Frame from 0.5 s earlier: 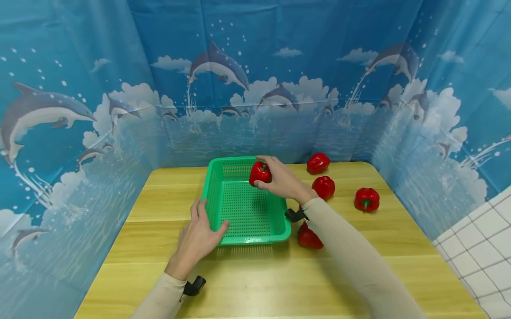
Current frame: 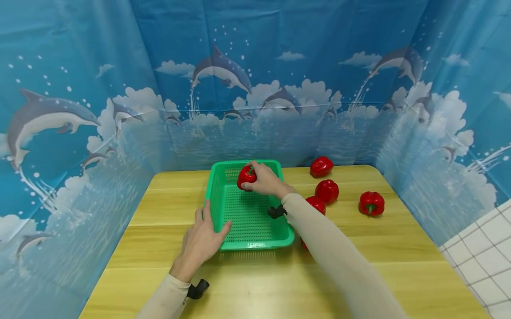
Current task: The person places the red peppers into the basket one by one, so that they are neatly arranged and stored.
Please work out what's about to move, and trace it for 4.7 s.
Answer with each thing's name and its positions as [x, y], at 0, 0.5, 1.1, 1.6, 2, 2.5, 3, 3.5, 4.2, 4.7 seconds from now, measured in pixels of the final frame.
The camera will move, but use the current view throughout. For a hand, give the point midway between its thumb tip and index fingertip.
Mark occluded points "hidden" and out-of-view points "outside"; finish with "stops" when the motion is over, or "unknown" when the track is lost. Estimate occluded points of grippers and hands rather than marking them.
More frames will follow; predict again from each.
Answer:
red bell pepper: [248, 178] [235, 187] [231, 184] stops
red bell pepper: [307, 242] [307, 242] [307, 242] [307, 242] [307, 242] [307, 242] [307, 242] [319, 235] [318, 235] [318, 230]
right hand: [251, 177] [238, 186] [239, 184] [246, 187] [273, 194] [304, 215] [312, 236] [313, 242] [314, 241] [314, 236]

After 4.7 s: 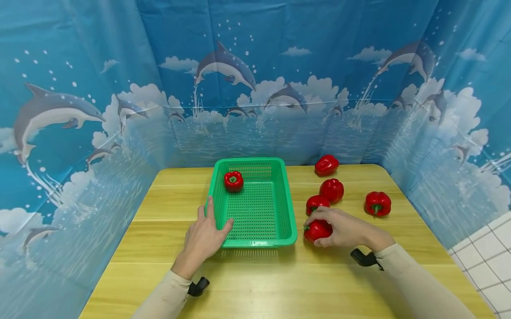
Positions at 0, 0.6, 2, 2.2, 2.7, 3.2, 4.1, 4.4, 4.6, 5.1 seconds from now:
red bell pepper: [318, 231] [319, 226] [307, 197] [299, 189] [270, 181] [251, 178] [250, 181] stops
right hand: [317, 236] [318, 231] [309, 202] [301, 194] [274, 183] [256, 178] [258, 183] [257, 181] [258, 181] [261, 175]

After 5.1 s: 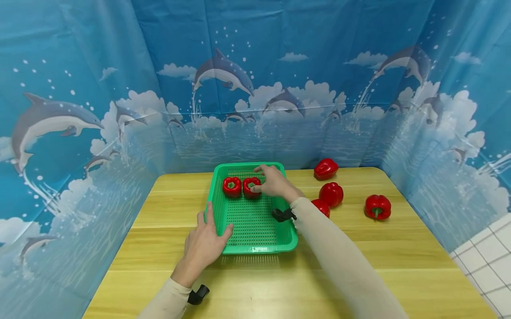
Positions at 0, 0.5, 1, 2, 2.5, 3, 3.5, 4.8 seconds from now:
red bell pepper: [319, 210] [319, 210] [319, 210] [319, 210] [316, 211] [317, 211] [316, 206] [281, 183]
right hand: [260, 179] [270, 180] [293, 185] [320, 213] [321, 215] [321, 214] [317, 209] [282, 184]

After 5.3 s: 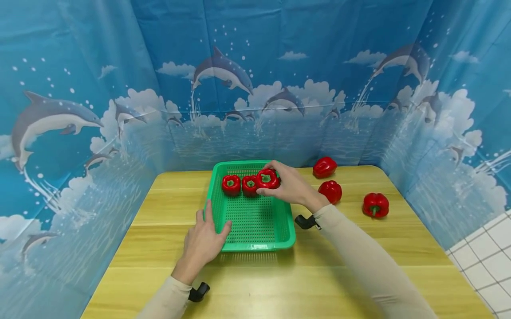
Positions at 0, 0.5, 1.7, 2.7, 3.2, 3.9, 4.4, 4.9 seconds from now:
red bell pepper: [268, 180] [259, 182] [235, 190] [229, 199] stops
right hand: [268, 180] [260, 184] [240, 191] [236, 199] [236, 199] [244, 192] [266, 186] [299, 185]

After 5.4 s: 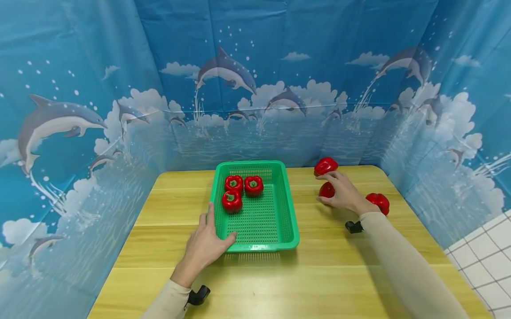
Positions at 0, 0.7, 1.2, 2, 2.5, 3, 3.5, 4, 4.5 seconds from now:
red bell pepper: [330, 191] [329, 192] [328, 193] [326, 193] [325, 191] [323, 192] [321, 191] [318, 191] [316, 191]
right hand: [324, 188] [328, 192] [328, 193] [326, 192] [326, 192] [325, 192] [320, 191] [316, 191] [314, 193]

